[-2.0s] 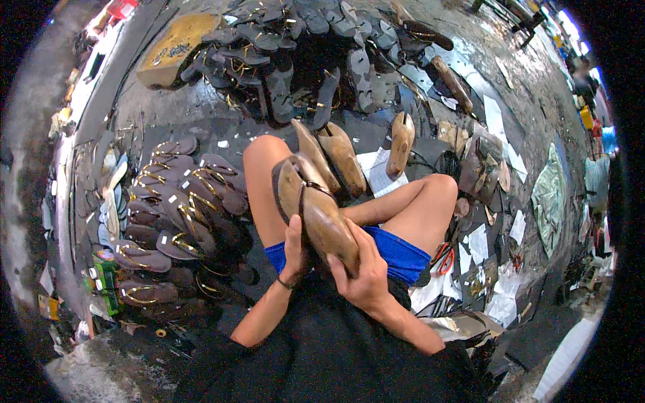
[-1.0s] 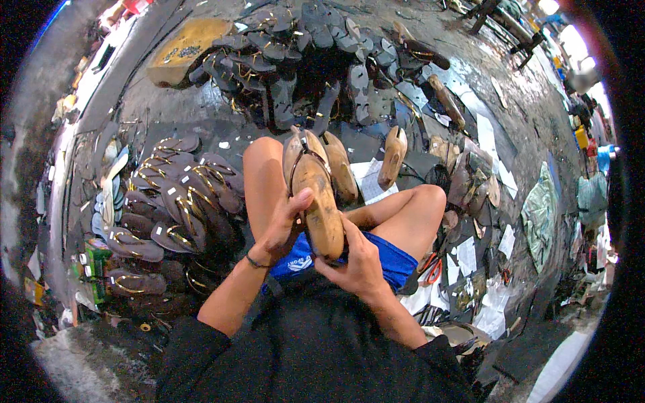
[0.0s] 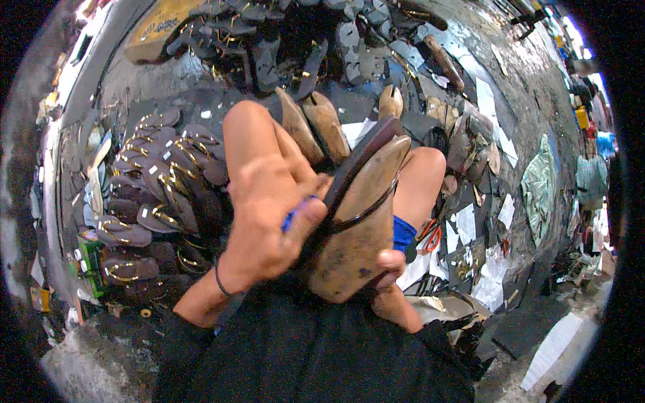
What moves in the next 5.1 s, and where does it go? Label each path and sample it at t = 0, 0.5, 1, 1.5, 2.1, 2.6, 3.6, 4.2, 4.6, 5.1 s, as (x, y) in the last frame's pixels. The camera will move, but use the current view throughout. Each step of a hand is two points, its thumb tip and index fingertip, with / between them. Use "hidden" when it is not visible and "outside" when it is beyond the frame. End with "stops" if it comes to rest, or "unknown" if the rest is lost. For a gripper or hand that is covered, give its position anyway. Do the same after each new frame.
brown flip-flop with dark straps: (345, 183) (346, 229) (318, 179) (263, 158) (266, 180) (155, 245) (164, 242) stops
wooden shoe last: (361, 222) (373, 256) (337, 211) (306, 173) (361, 110) stops
brown flip-flop with gold straps: (312, 69) (312, 69) (312, 69) (312, 69) (312, 69) (322, 68) (309, 256) (307, 247) (306, 198) (285, 157)
wooden shoe last: (326, 126) (326, 126) (326, 126) (326, 126) (326, 126) (326, 126) (326, 126) (326, 126) (325, 121) (326, 216)
left hand: (323, 205)/(316, 171) (319, 275)/(321, 290) (312, 234)/(307, 196) (257, 157)/(276, 135) (251, 146)/(291, 133) (185, 251)/(165, 258) (301, 280)/(307, 248) (300, 269)/(300, 243) (320, 214)/(329, 189) (264, 158)/(304, 148)
right hand: (389, 254)/(338, 197) (417, 280)/(363, 220) (316, 238)/(333, 184) (315, 217)/(332, 177) (312, 134)/(304, 101) (310, 90)/(324, 89) (349, 284)/(319, 248) (332, 275)/(316, 243) (333, 147)/(344, 130) (351, 260)/(360, 224)

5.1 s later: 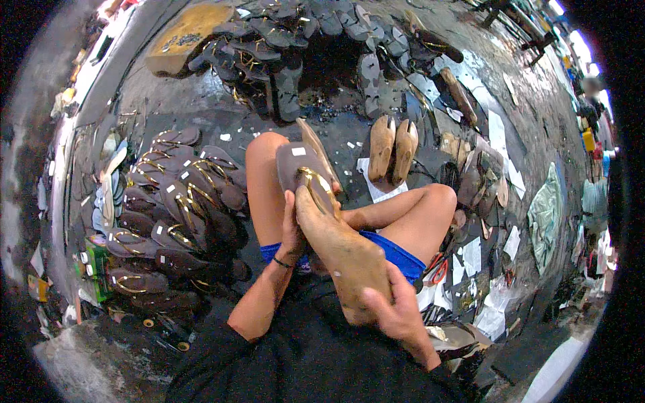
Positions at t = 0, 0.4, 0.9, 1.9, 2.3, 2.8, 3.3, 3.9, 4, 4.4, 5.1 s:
brown flip-flop with gold straps: (305, 191) (306, 209) (296, 211) (276, 207) (316, 249) (319, 232) (306, 219) (382, 264) (379, 263) (438, 243) (345, 220)
wooden shoe last: (345, 254) (371, 265) (311, 215) (299, 212) (296, 266) (288, 262) (328, 230) (399, 293) (397, 290) (410, 314) (349, 248)
left hand: (284, 190)/(323, 181) (308, 201)/(316, 187) (275, 205)/(323, 193) (249, 213)/(284, 187) (232, 285)/(285, 254) (243, 275)/(286, 231) (362, 301)/(293, 196) (346, 307)/(334, 321) (338, 310)/(333, 327) (347, 293)/(366, 264) (315, 272)/(313, 244)
right hand: (364, 293)/(374, 259) (404, 303)/(396, 276) (319, 259)/(341, 225) (312, 277)/(339, 224) (341, 273)/(321, 284) (300, 314)/(288, 292) (353, 331)/(351, 222) (439, 319)/(395, 265) (437, 316)/(390, 270) (408, 300)/(402, 241) (320, 266)/(351, 221)

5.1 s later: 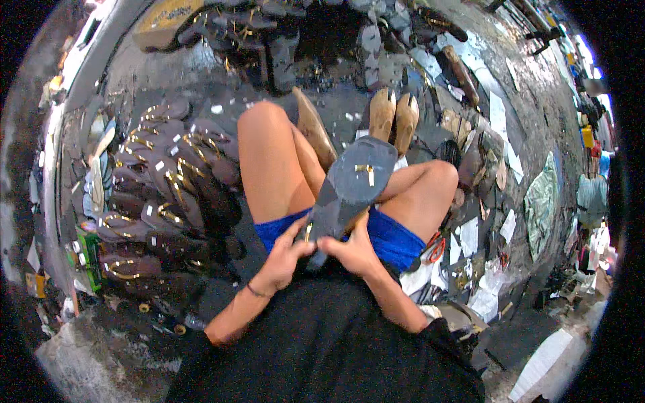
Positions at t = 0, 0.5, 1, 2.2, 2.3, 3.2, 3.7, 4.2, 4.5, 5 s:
brown flip-flop with gold straps: (348, 193) (282, 136) (313, 178) (184, 275) stops
wooden shoe last: (353, 224) (327, 173) hidden (356, 119) stops
brown flip-flop with dark straps: (371, 54) (371, 54) (371, 54) (310, 186) (314, 196) (303, 216) (297, 183) (297, 180) (306, 187) (321, 187)
wooden shoe last: (406, 123) (406, 123) (406, 123) (406, 123) (406, 123) (412, 121) (387, 190) (327, 220) (346, 239) (406, 117)
left hand: (314, 248)/(313, 218) (242, 111)/(266, 99) (287, 143)/(325, 141) (299, 184)/(291, 158) (311, 207)/(306, 176) (308, 210)/(303, 186) (303, 172)/(321, 163) (267, 182)/(318, 166) (274, 174)/(325, 168) (331, 191)/(342, 173)
right hand: (320, 242)/(353, 195) (344, 214)/(354, 180) (341, 126)/(342, 100) (347, 244)/(347, 222) (355, 243)/(361, 213) (392, 133)/(411, 122) (436, 227)/(393, 208) (333, 267)/(357, 229) (370, 276)/(379, 242) (384, 137)/(399, 120)

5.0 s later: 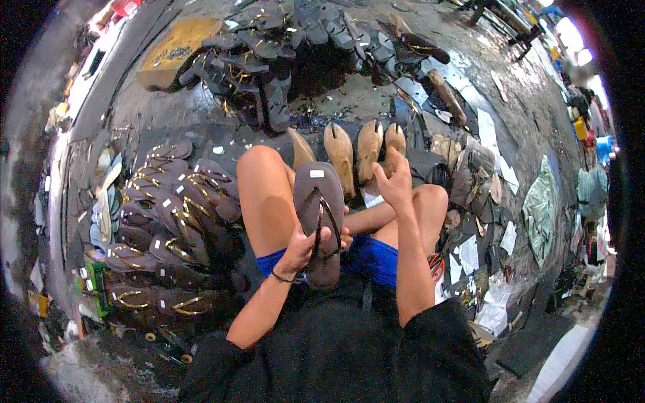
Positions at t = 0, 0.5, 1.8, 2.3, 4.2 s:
brown flip-flop with dark straps: (319, 222) (321, 228) (291, 209) (333, 212) (361, 245)
wooden shoe last: (394, 149) (395, 147) (313, 217) (324, 217) (379, 270)
left hand: (326, 226)/(336, 208) (303, 228)/(337, 221) (278, 207)/(314, 196) (294, 232)/(318, 200) (328, 261)/(320, 243)
right hand: (374, 170)/(389, 152) (342, 184)/(343, 171) (314, 253)/(337, 222) (327, 248)/(343, 203) (400, 295)/(364, 234)

